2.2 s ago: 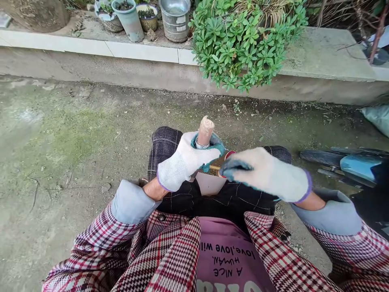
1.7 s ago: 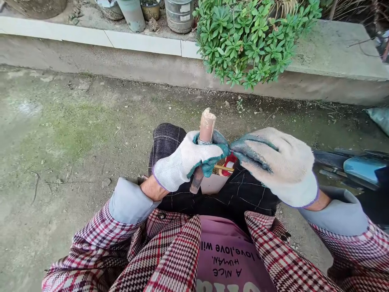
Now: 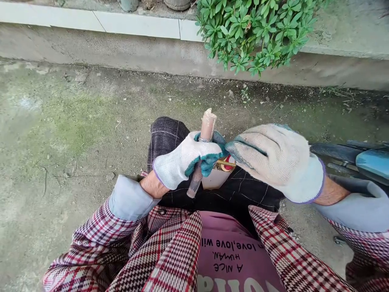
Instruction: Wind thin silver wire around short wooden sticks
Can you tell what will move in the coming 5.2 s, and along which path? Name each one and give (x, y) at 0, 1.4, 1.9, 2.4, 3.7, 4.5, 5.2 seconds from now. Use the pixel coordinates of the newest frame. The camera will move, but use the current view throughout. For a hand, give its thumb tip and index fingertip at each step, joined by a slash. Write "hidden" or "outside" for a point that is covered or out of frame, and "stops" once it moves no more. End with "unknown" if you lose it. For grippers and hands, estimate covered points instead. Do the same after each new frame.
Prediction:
short wooden stick: (201, 152) (202, 154) (203, 156) (209, 146) (211, 143) (217, 151) (208, 161)
thin silver wire: (205, 140) (207, 140) (208, 144) (209, 147) (207, 149) (206, 153) (204, 147)
left hand: (222, 154)/(217, 155) (220, 152)/(212, 159) (221, 158)/(219, 160) (228, 155)/(226, 156) (224, 150)/(220, 151) (230, 158)/(226, 157) (223, 156)/(221, 159)

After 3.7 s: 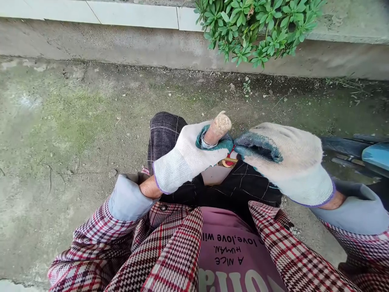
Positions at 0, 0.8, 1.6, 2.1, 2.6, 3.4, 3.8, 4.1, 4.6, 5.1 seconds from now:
short wooden stick: (211, 138) (217, 147) (208, 157) (205, 135) (203, 144) (211, 140) (208, 144) (216, 156) (210, 137) (217, 145)
left hand: (225, 146)/(221, 146) (231, 154)/(227, 152) (224, 152)/(221, 155) (218, 144)/(216, 143) (221, 152)/(218, 152) (224, 151)/(222, 152) (223, 155)/(224, 154) (225, 157)/(223, 157) (222, 148)/(218, 149) (227, 152)/(221, 153)
right hand: (240, 148)/(236, 145) (236, 146)/(238, 145) (226, 148)/(240, 154) (234, 151)/(230, 147) (235, 148)/(237, 153) (241, 151)/(240, 157) (237, 154)/(235, 153) (232, 151)/(241, 158) (235, 150)/(235, 153) (232, 150)/(236, 155)

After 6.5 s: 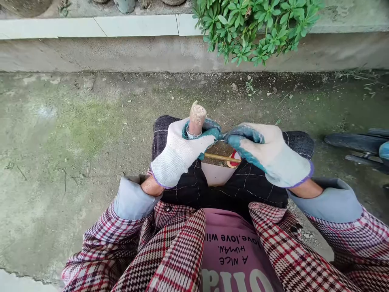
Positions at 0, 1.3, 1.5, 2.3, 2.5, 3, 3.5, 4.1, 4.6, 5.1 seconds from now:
short wooden stick: (195, 130) (194, 139) (190, 141) (190, 132) (187, 130) (177, 130) (177, 131) (194, 139) (197, 151) (205, 146)
thin silver wire: (194, 135) (193, 134) (187, 130) (191, 139) (187, 138) (172, 120) (172, 118) (195, 138) (200, 145) (202, 149)
left hand: (214, 136)/(213, 132) (221, 137)/(217, 137) (216, 134)/(208, 135) (215, 134)/(212, 130) (215, 129)/(207, 126) (203, 114)/(196, 116) (204, 111)/(196, 113) (211, 150)/(211, 147) (213, 158)/(211, 158) (224, 154)/(215, 156)
right hand: (227, 143)/(229, 148) (238, 136)/(234, 136) (239, 135)/(235, 135) (223, 143)/(222, 137) (232, 136)/(230, 136) (233, 134)/(232, 126) (223, 140)/(222, 148) (228, 148)/(221, 151) (230, 154)/(224, 156) (226, 158)/(233, 163)

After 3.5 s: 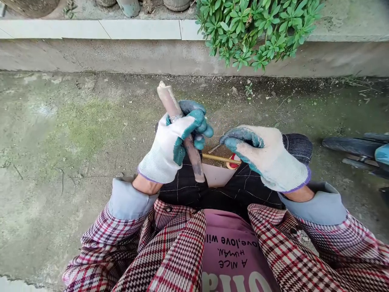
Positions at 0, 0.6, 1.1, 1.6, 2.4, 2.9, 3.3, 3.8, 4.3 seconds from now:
short wooden stick: (182, 131) (197, 140) (200, 152) (208, 147) (197, 157) (203, 156) (213, 153) (215, 154) (203, 158)
thin silver wire: (177, 118) (198, 139) (203, 145) (205, 149) hidden hidden (209, 154) (210, 157) (206, 149)
left hand: (208, 113)/(200, 115) (214, 151)/(214, 148) (216, 158)/(213, 159) (226, 154)/(218, 157) (214, 160)/(218, 154) (217, 157)/(219, 154) (221, 157)/(214, 160) (228, 160)/(215, 164) (221, 160)/(219, 163)
right hand: (226, 141)/(224, 149) (230, 150)/(223, 152) (232, 155)/(226, 157) (228, 159)/(235, 164) (217, 158)/(231, 164) unknown

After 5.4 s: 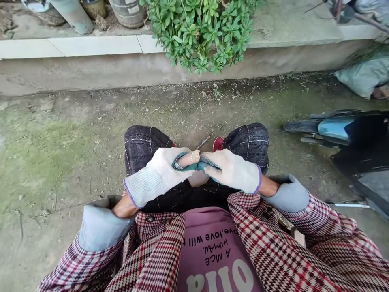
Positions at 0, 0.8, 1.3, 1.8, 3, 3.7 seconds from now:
short wooden stick: (184, 161) (181, 166) (166, 158) (157, 156) (177, 173) (166, 165)
thin silver wire: (178, 163) (178, 169) (167, 157) (176, 149) (196, 158) (188, 157)
left hand: (197, 167)/(185, 173) (202, 178)/(198, 178) (185, 165)/(188, 161) (172, 145)/(172, 148) (188, 153)/(185, 156) (178, 145)/(171, 149)
right hand: (202, 166)/(200, 166) (203, 175)/(210, 179) (200, 165)/(199, 164) (196, 166)/(188, 154) (212, 158)/(208, 159) (208, 162)/(201, 161)

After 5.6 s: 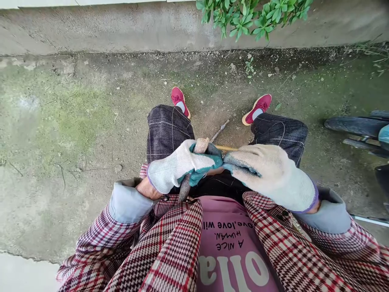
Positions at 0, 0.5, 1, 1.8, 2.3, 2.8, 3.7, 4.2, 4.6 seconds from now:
short wooden stick: hidden (194, 170) (194, 170) (206, 174) (211, 178) (200, 141) (181, 130) (219, 168) (182, 127)
thin silver wire: (222, 158) (222, 160) (221, 160) hidden hidden (218, 152) (205, 142) (232, 160) (195, 146)
right hand: (227, 167)/(224, 165) (232, 165)/(225, 165) (232, 166)/(224, 169) (227, 171)/(223, 173) (226, 175)/(230, 185) (229, 142)/(227, 146) (223, 158)/(217, 160) (223, 137)/(218, 139) (205, 162)/(201, 161)

